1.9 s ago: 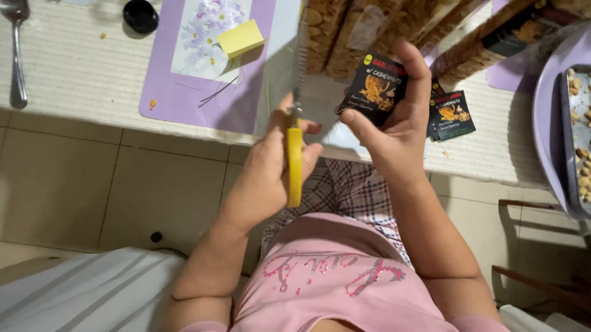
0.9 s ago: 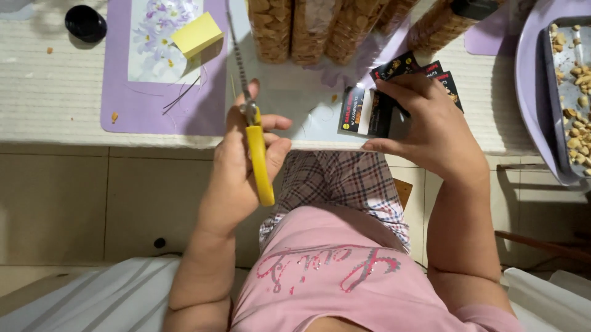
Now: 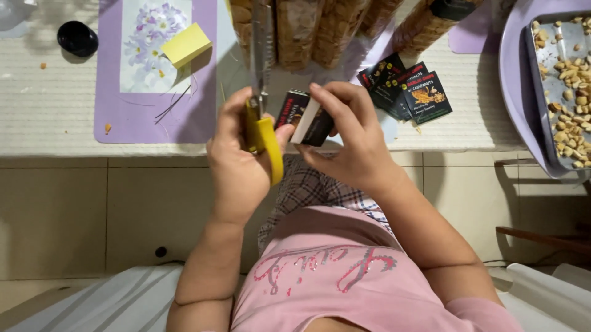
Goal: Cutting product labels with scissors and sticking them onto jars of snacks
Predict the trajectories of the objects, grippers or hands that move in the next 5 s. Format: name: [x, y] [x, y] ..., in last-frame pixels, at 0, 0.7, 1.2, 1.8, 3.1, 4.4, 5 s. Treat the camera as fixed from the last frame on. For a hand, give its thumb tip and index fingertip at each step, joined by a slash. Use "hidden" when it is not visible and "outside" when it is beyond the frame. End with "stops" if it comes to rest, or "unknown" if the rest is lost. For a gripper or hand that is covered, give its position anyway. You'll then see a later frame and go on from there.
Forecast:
yellow-handled scissors: [260, 113] [250, 112] [213, 104] [238, 136] [275, 146] stops
black garlic chips label: [300, 117] [295, 112] [285, 101] [316, 82] [322, 80] [326, 81] [328, 79]
stack of labels with white band: [307, 120] [310, 118] [325, 119] [266, 144] stops
left hand: [291, 129]/[252, 95] [274, 117]/[244, 94] [256, 111]/[221, 89] [274, 160]/[246, 97] [281, 172]/[255, 111] [276, 172]/[259, 112] [273, 178]/[266, 114]
right hand: [302, 137]/[316, 89] [297, 138]/[317, 84] [316, 152]/[331, 77] [310, 105]/[321, 60] [296, 103]/[332, 60] [293, 104]/[334, 64] [299, 100]/[333, 65]

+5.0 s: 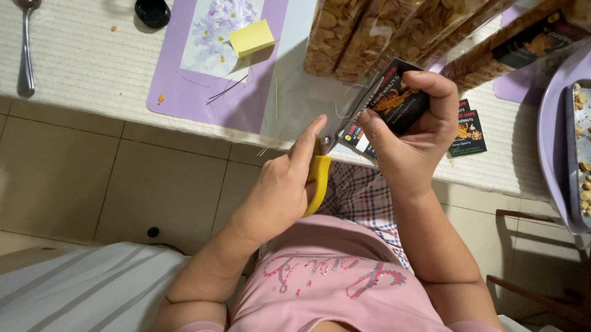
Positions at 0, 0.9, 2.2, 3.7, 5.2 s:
yellow-handled scissors: [324, 148] [323, 146] [294, 108] [330, 147] [328, 144]
black garlic chips label: [394, 97] [381, 102] [364, 102] [407, 85] [394, 92]
left hand: [312, 179]/[322, 117] [316, 174]/[322, 115] [324, 127]/[319, 92] [327, 172]/[324, 115] [326, 170]/[329, 116]
right hand: [364, 110]/[408, 85] [351, 117]/[389, 92] [344, 129]/[355, 94] [373, 104]/[413, 75] [363, 109]/[395, 87]

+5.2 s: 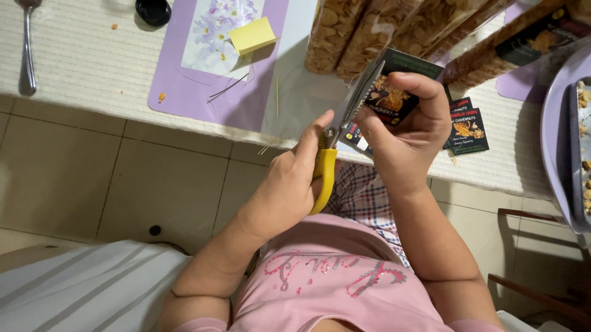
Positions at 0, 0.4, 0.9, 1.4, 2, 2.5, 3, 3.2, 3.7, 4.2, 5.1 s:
yellow-handled scissors: [329, 142] [328, 142] [329, 139] [292, 104] [325, 124] [337, 143] [336, 142] stops
black garlic chips label: [395, 89] [396, 89] [388, 93] [345, 124] [401, 83] [418, 77] [416, 78] [416, 79] [416, 81] [413, 81] [404, 85]
left hand: [326, 168]/[330, 114] [325, 165]/[329, 116] [327, 166]/[330, 111] [323, 125]/[296, 65] [343, 151]/[325, 90] [336, 167]/[330, 108] [336, 164]/[329, 108] [336, 167]/[329, 108] [325, 172]/[329, 109] [320, 174]/[331, 113] [331, 167]/[331, 113]
right hand: [363, 106]/[396, 84] [361, 106]/[396, 84] [353, 109]/[384, 90] [337, 148]/[362, 89] [370, 105]/[396, 77] [385, 99]/[423, 69] [384, 100]/[420, 69] [385, 100]/[420, 71] [382, 100]/[417, 75] [379, 100]/[414, 75] [370, 101]/[402, 79]

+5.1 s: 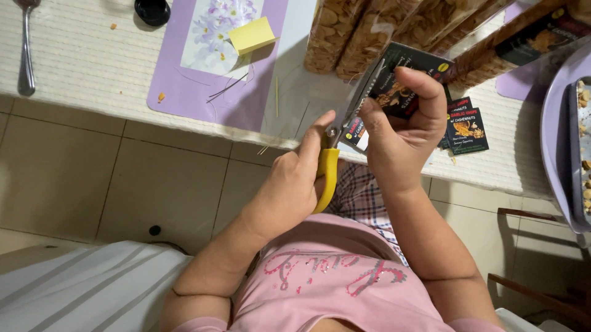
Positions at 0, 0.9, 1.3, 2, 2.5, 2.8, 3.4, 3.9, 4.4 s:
yellow-handled scissors: [331, 141] [329, 139] [296, 111] [328, 132] [336, 142] stops
black garlic chips label: [403, 85] [390, 91] [351, 110] [420, 75] stops
left hand: [330, 167]/[330, 113] [331, 163]/[330, 112] [325, 133]/[297, 77] [339, 156]/[327, 97] [333, 168]/[330, 106] [324, 165]/[326, 105] stops
right hand: [369, 101]/[401, 79] [353, 107]/[386, 88] [339, 135]/[379, 73] [383, 94]/[411, 67] [391, 100]/[415, 64] [386, 98]/[414, 65] stops

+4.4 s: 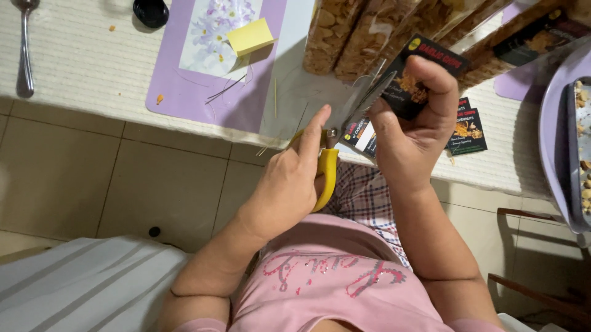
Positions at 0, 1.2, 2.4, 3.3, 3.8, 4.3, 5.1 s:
yellow-handled scissors: [331, 142] [328, 140] [330, 135] [276, 110] stops
black garlic chips label: [417, 79] [398, 88] [388, 93] [394, 118] [423, 137] [439, 136] [444, 134]
left hand: [319, 168]/[325, 107] [321, 169]/[326, 109] [332, 162]/[328, 110] [346, 113]/[351, 86] [403, 124]/[410, 119] [421, 120]/[428, 118] [418, 124]/[423, 133]
right hand: [383, 102]/[411, 70] [362, 110]/[406, 68] [351, 111]/[390, 75] [384, 125]/[421, 73] [403, 125]/[413, 109] [417, 116]/[434, 102] [418, 116]/[436, 109]

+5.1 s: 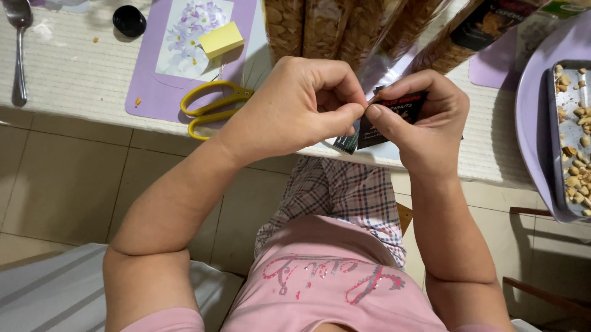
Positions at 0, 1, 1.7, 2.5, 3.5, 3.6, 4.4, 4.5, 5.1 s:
black garlic chips label: [390, 120] [402, 118] [399, 120] [368, 120] [354, 89] [353, 87] [352, 103] [355, 100] [348, 103]
left hand: [358, 110]/[361, 118] [353, 106]/[355, 106] [349, 112]/[350, 117] [349, 114]/[349, 122] [327, 105]/[326, 112] [328, 104]/[327, 108] [332, 114]/[333, 107] [331, 110]/[331, 106] [314, 106]/[329, 90]
right hand: [369, 104]/[388, 97] [374, 104]/[389, 103] [369, 106]/[388, 104] [364, 113]/[420, 56] [373, 99]/[369, 104] [368, 101]/[363, 102] [371, 108]/[361, 110] [378, 106]/[365, 104] [367, 110]/[358, 92]

